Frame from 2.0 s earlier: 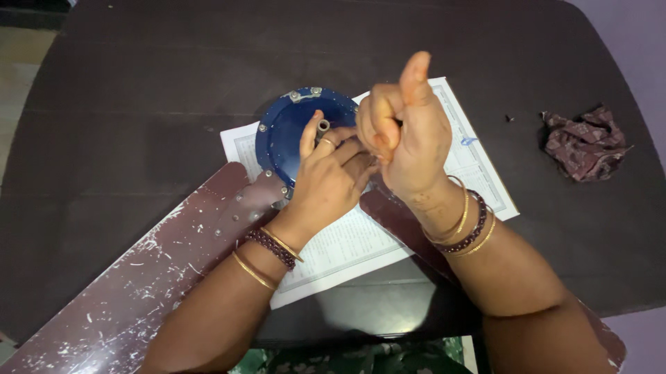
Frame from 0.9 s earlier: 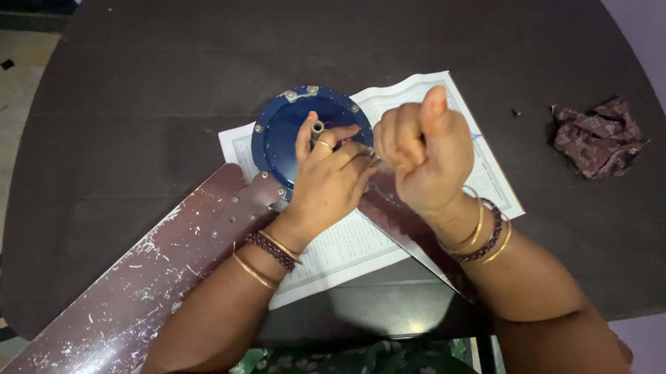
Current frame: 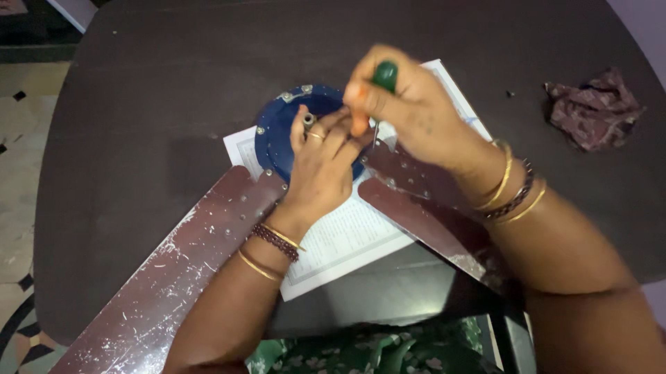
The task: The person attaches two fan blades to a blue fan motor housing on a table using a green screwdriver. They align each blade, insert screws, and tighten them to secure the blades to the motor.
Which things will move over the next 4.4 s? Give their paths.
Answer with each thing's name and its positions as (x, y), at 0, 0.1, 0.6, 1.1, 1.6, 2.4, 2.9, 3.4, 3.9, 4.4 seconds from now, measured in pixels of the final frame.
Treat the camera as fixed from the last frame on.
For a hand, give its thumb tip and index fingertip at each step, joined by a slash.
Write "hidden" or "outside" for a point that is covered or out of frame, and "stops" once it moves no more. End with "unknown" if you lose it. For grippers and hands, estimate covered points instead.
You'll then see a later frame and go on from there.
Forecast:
blue ceiling fan motor with two maroon blades: (286, 135) (286, 137) (291, 135) (306, 149) (303, 150) (301, 150) (299, 149) (303, 145) (303, 143) (301, 117)
green-handled screwdriver: (383, 88) (402, 83) (493, 260) (506, 240) (504, 243) (477, 262) (496, 301) (560, 258) (647, 200) (527, 123)
left hand: (348, 153)/(370, 132) (349, 149)/(369, 136) (345, 149)/(371, 111) (296, 269)/(295, 222) (244, 304)/(250, 259) (251, 273)/(251, 238) (253, 264)/(253, 235) (236, 247)/(239, 228) (198, 194)/(206, 175) (183, 166)/(204, 144)
right hand: (354, 89)/(355, 98) (368, 89)/(367, 95) (448, 273)/(456, 256) (461, 250)/(465, 234) (465, 245)/(466, 226) (450, 255)/(432, 224) (488, 293)/(494, 276) (525, 272)/(533, 256) (608, 179)/(628, 174) (516, 102)/(532, 62)

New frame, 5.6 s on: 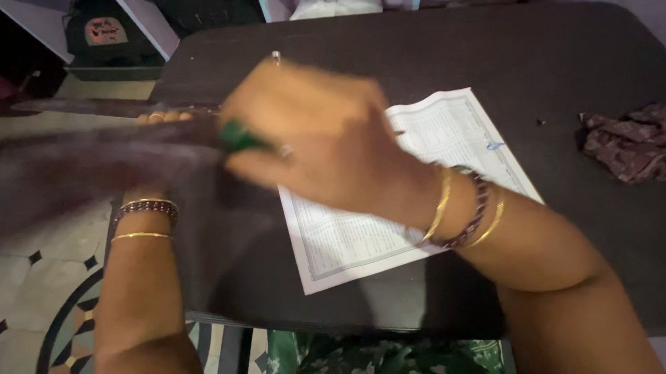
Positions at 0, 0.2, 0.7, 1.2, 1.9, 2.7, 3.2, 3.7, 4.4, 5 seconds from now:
blue ceiling fan motor with two maroon blades: (279, 123) (274, 123) (265, 136) (281, 131) (277, 130) (273, 132) (341, 122) (383, 144) (378, 142) (374, 143)
green-handled screwdriver: (250, 139) (317, 197) (261, 279) (262, 273) (300, 77) (304, 88) (390, 80) (421, 115) (412, 119) (410, 130)
left hand: (191, 140)/(188, 124) (197, 153)/(184, 132) (194, 149)/(191, 123) (273, 298)/(267, 274) (219, 252)/(231, 249) (209, 235)/(216, 245) (241, 217)/(246, 219) (282, 207)/(288, 216) (303, 243)/(319, 230) (322, 213)/(320, 134)
right hand: (230, 160)/(244, 128) (180, 244)/(179, 251) (168, 343)/(180, 334) (184, 320)/(186, 316) (274, 79)/(274, 77) (280, 95)/(283, 89) (357, 83)/(366, 80) (394, 116)/(398, 109) (389, 123)/(391, 111) (388, 126)/(394, 112)

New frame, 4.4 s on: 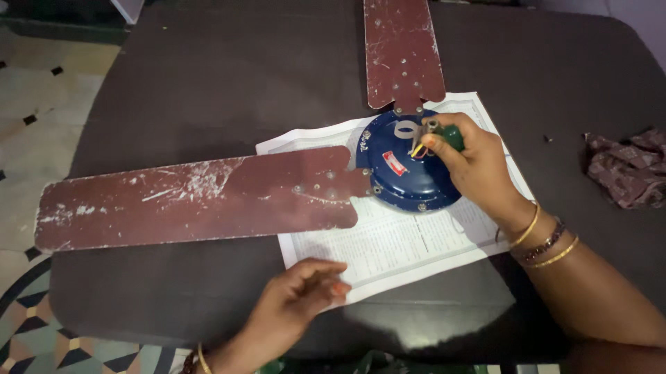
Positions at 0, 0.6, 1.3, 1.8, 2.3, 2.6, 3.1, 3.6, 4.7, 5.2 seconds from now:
blue ceiling fan motor with two maroon blades: (410, 161) (404, 161) (402, 160) (398, 155) (397, 155) (400, 155) (398, 155) (399, 155) (409, 149) (399, 145)
green-handled screwdriver: (453, 139) (445, 149) (447, 154) (444, 154) (437, 158) (439, 159) (439, 160) (436, 158) (464, 136) (657, 75)
left hand: (334, 282)/(345, 261) (343, 237)/(341, 146) (323, 238)/(335, 156) (330, 239)/(335, 151) (335, 235)/(332, 152) (333, 235)/(334, 153) (340, 241)/(331, 157) (341, 241)/(332, 157) (390, 260)/(404, 207) (381, 249)/(396, 212)
right hand: (426, 142)/(427, 128) (421, 144)/(427, 127) (422, 144)/(431, 128) (419, 142)/(429, 126) (411, 146)/(423, 128) (413, 146)/(424, 129) (413, 149)/(424, 131) (411, 148)/(421, 130) (442, 127)/(448, 105) (631, 85)/(631, 75)

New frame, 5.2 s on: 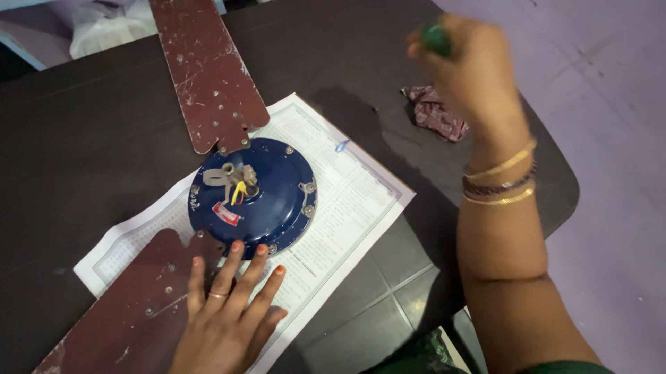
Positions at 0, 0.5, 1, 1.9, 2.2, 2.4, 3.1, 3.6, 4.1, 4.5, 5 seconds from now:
blue ceiling fan motor with two maroon blades: (253, 197) (256, 193) (252, 204) (237, 207) (227, 205) (220, 207) (223, 207) (232, 201) (243, 201) (251, 203) (254, 209)
green-handled screwdriver: (437, 42) (395, 102) (365, 85) (264, 240) (247, 246) (251, 242) (244, 259) (249, 254) (247, 252) (249, 253) (349, 187)
small metal screw: (375, 108) hidden hidden (217, 254) (206, 264) (211, 260) (210, 265) hidden hidden hidden (230, 253)
left hand: (285, 314)/(280, 270) (283, 307)/(278, 267) (243, 297)/(238, 269) (241, 321)/(194, 259) (231, 313)/(204, 265) (226, 313)/(201, 267) (217, 317)/(206, 268) (220, 314)/(210, 267) (232, 312)/(216, 265) (241, 318)/(221, 267) (239, 312)/(218, 261)
right hand: (423, 57)/(419, 48) (387, 99)/(389, 99) (346, 92)/(358, 85) (244, 254)/(229, 239) (234, 257)/(218, 247) (241, 253)/(220, 245) (246, 254)/(218, 255) (245, 263)/(220, 255) (240, 260)/(231, 250) (243, 263)/(234, 250) (355, 182)/(350, 160)

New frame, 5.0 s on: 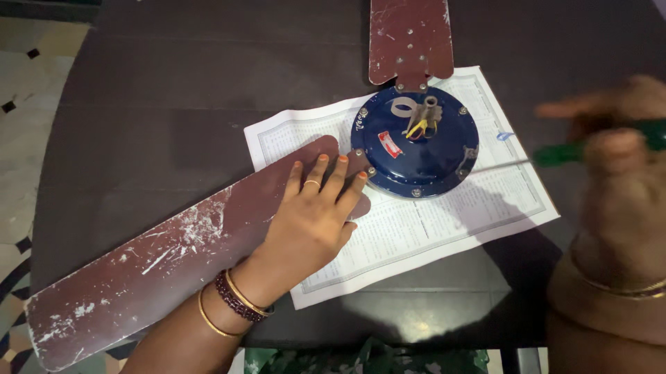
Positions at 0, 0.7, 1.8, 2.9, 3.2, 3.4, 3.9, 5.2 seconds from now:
blue ceiling fan motor with two maroon blades: (414, 141) (402, 148) (400, 146) (401, 144) (402, 145) (404, 145) (402, 143) (394, 143)
green-handled screwdriver: (562, 155) (449, 147) (429, 152) (421, 167) (416, 172) (418, 175) (422, 179) (417, 148)
small metal screw: (371, 171) (359, 176) stops
left hand: (352, 226)/(362, 173) (358, 188)/(361, 168) (358, 186)/(360, 171) (359, 185)/(359, 170) (360, 185)/(356, 164) (359, 187)/(356, 163) (351, 184)/(357, 169) (357, 182)/(358, 172)
right hand: (604, 147)/(562, 131) (422, 160)/(439, 143) (410, 173)/(409, 150) (394, 184)/(405, 165) (381, 194)/(412, 175) (379, 194)/(419, 182) (381, 178)/(421, 178) (397, 172)/(394, 155)

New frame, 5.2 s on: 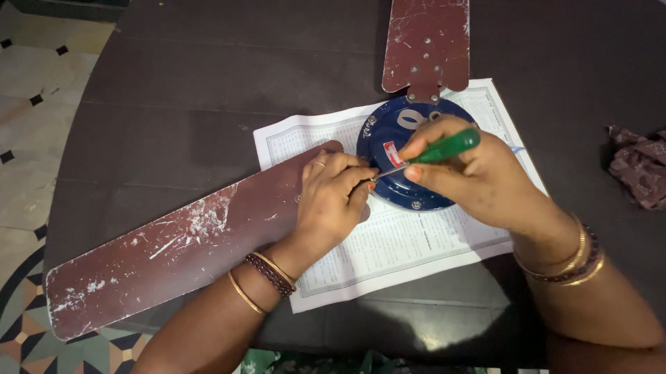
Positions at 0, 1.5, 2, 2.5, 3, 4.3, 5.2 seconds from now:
green-handled screwdriver: (433, 153) (418, 153) (419, 162) (425, 147) (383, 176) (422, 154) (408, 151)
right hand: (411, 176)/(409, 159) (405, 171)/(407, 143) (396, 181)/(415, 152) (419, 163)/(442, 94) (386, 186)/(382, 165) (408, 173)/(404, 139) (402, 170)/(401, 114)

